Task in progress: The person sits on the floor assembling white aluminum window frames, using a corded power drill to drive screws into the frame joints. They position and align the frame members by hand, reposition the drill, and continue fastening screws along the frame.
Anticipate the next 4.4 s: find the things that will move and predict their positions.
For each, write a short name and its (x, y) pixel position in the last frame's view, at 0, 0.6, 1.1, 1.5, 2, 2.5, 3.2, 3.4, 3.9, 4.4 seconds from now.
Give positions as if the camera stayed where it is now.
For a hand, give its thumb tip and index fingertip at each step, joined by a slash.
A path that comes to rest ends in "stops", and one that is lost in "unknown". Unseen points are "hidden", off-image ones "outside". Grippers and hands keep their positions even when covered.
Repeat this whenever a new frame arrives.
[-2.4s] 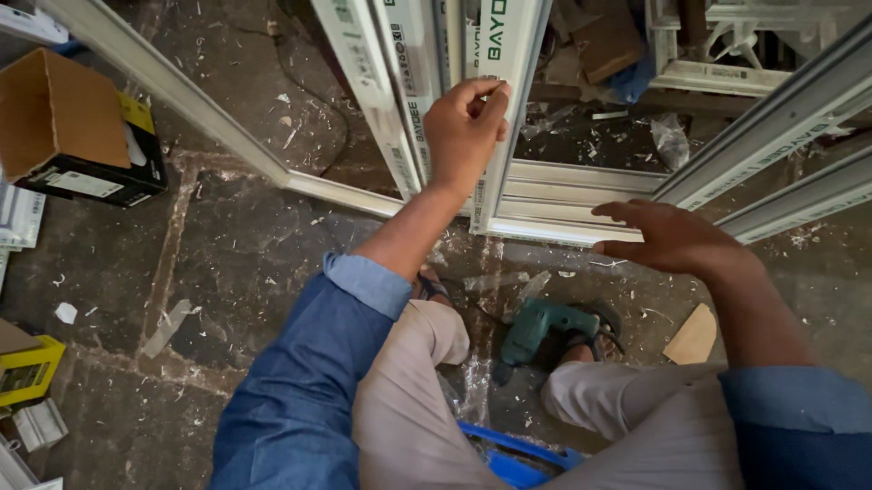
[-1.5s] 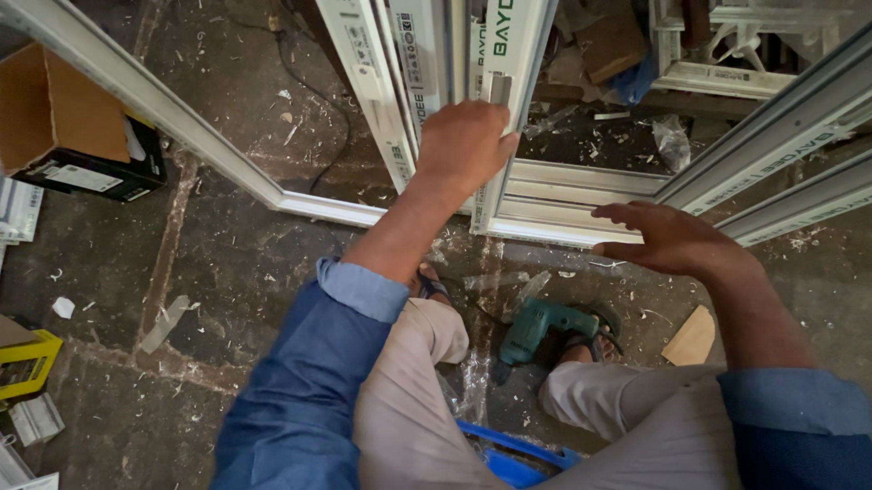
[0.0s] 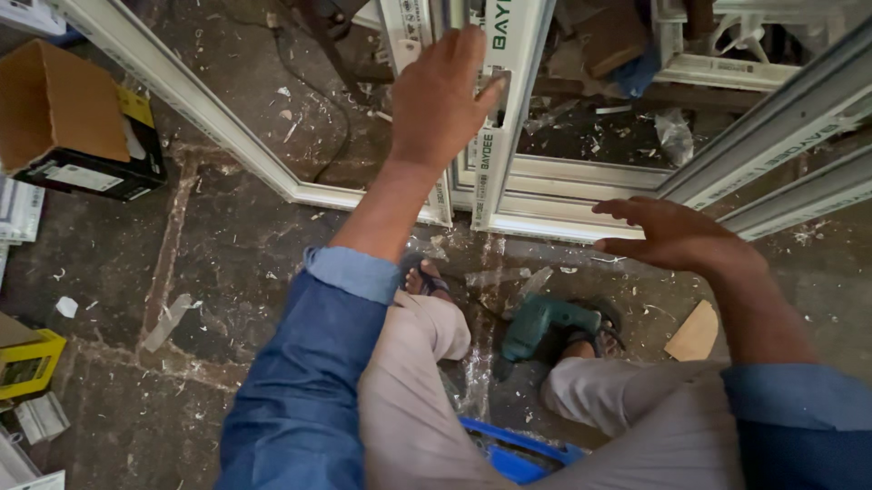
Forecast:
teal corded power drill: (541, 324) (541, 324) (541, 324) (541, 324) (541, 324) (541, 324) (521, 311) (578, 254) outside outside
white window sash frame: (416, 88) (423, 44) stops
left hand: (500, 79)/(477, 40) (512, 75)/(488, 51) (496, 76)/(489, 66) (477, 122)/(482, 115) (484, 123)/(484, 124) (484, 154)/(467, 150) (494, 146)/(457, 111) (518, 94)/(474, 34) (517, 50)/outside (489, 55)/outside
right hand: (600, 249)/(598, 209) (598, 249)/(598, 210) (599, 250)/(598, 211) (598, 249)/(597, 210) (597, 253)/(594, 213) (553, 308)/(548, 273) (529, 321)/(532, 289) (587, 273)/(608, 244) (840, 322)/(846, 296) (844, 283)/outside

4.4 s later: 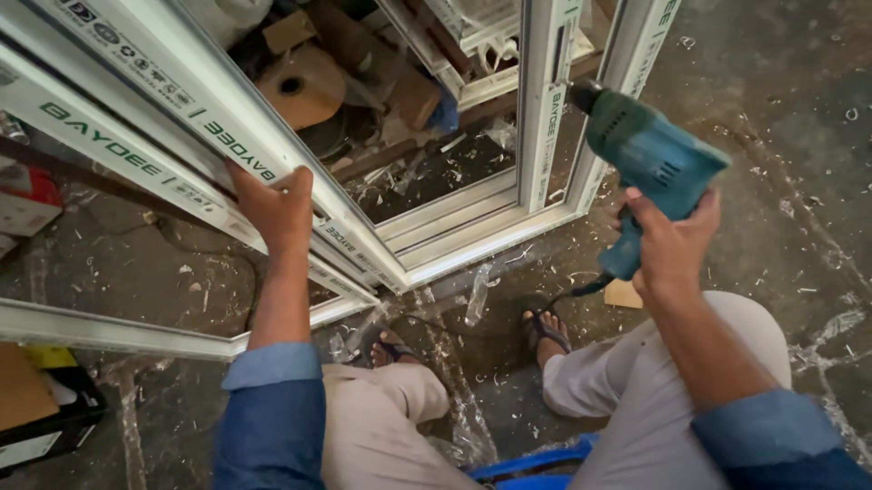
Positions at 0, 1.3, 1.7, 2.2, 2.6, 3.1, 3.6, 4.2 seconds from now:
teal corded power drill: (651, 159) (643, 143) (636, 140) (625, 141) (623, 145) (626, 145) (629, 148) (622, 153)
left hand: (299, 169)/(236, 142) (313, 160)/(258, 145) (312, 162)/(239, 142) (312, 162)/(237, 145) (310, 151)/(243, 135) (308, 147)/(239, 133) (269, 142)/(213, 129) (642, 272)/(621, 234)
right hand: (633, 191)/(674, 175) (640, 173)/(692, 135) (634, 175)/(684, 139) (629, 184)/(677, 138) (626, 187)/(670, 145) (630, 189)/(672, 147) (629, 188)/(672, 148) (613, 196)/(661, 158)

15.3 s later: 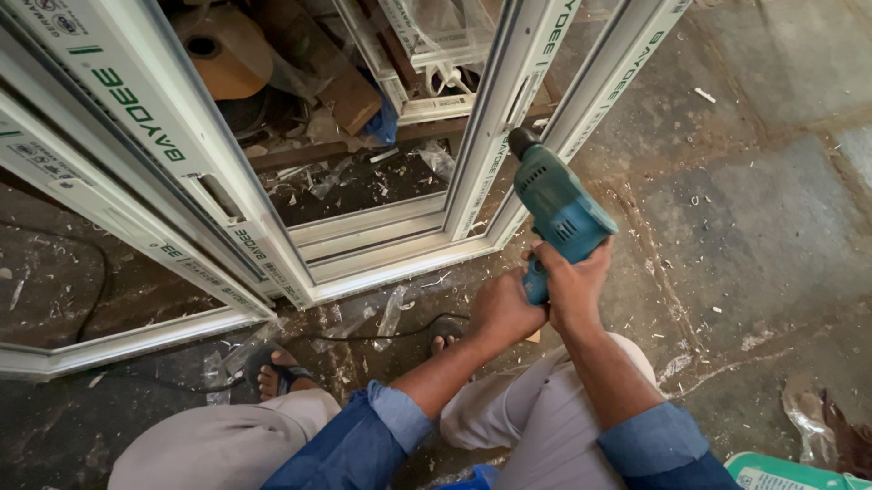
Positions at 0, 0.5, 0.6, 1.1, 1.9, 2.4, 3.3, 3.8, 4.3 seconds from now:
teal corded power drill: (559, 206) (559, 205) (560, 205) (560, 206) (562, 207) (563, 208) (562, 205) (563, 208) (557, 262)
left hand: (549, 303)/(529, 287) (551, 301)/(531, 288) (550, 300)/(531, 288) (549, 301)/(530, 289) (551, 301)/(535, 288) (555, 301)/(538, 289) (554, 301)/(537, 284) (552, 307)/(536, 292) (503, 283)/(514, 287)
right hand: (537, 244)/(578, 219) (539, 243)/(578, 220) (539, 242)/(577, 220) (539, 243)/(582, 218) (540, 243)/(582, 220) (541, 243)/(584, 219) (542, 242)/(580, 219) (540, 247)/(577, 224) (531, 325)/(600, 295)

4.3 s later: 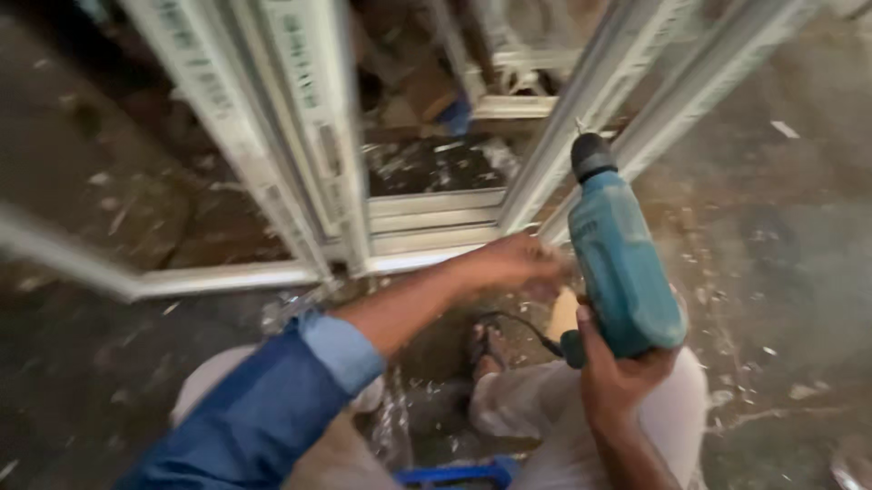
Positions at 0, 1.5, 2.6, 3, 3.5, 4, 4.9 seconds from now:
teal corded power drill: (620, 259) (387, 275) (398, 275) (396, 273) (395, 275) (393, 275) (401, 245)
left hand: (562, 273)/(569, 281) (380, 233)/(386, 235) (390, 238)/(378, 238) (393, 243)/(376, 239) (391, 245)/(375, 239) (388, 244)/(371, 238) (393, 209)/(378, 214)
right hand: (584, 316)/(660, 296) (428, 347)/(429, 282) (439, 352)/(439, 286) (438, 354)/(437, 291) (427, 353)/(428, 298) (434, 350)/(429, 295) (431, 304)/(433, 257)

